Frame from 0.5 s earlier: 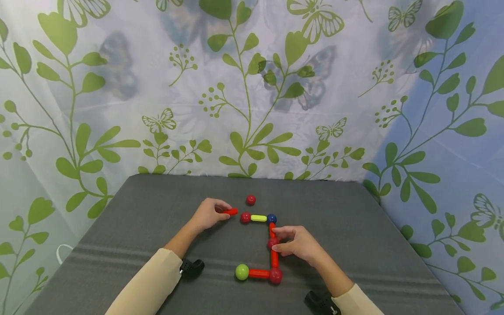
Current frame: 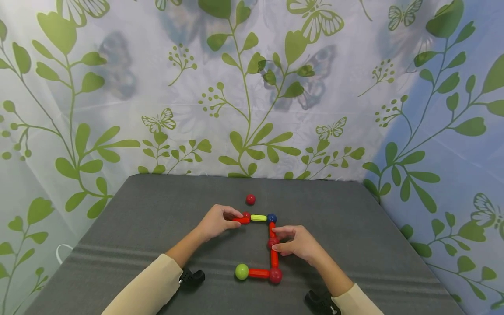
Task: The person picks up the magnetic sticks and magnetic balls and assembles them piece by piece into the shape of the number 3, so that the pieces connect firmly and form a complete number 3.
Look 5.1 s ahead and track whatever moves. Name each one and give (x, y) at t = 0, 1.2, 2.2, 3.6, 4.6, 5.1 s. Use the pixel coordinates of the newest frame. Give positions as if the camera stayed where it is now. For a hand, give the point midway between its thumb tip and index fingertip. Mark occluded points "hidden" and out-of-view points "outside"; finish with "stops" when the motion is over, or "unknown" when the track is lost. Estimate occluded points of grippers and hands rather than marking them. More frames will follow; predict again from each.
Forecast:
red magnetic stick: (241, 220) (258, 237) (260, 240) stops
left hand: (244, 223) (262, 239) (261, 233) (256, 198) (252, 197) (251, 204)

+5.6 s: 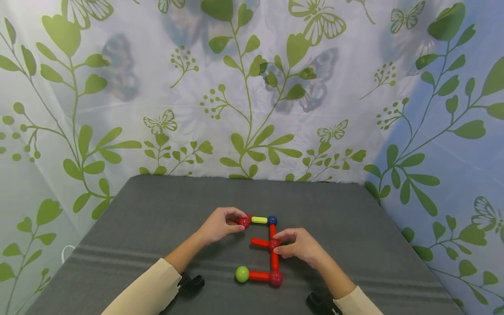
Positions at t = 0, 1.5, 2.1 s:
red magnetic ball: (244, 222) (245, 239) (245, 240)
left hand: (248, 225) (249, 242) (249, 243)

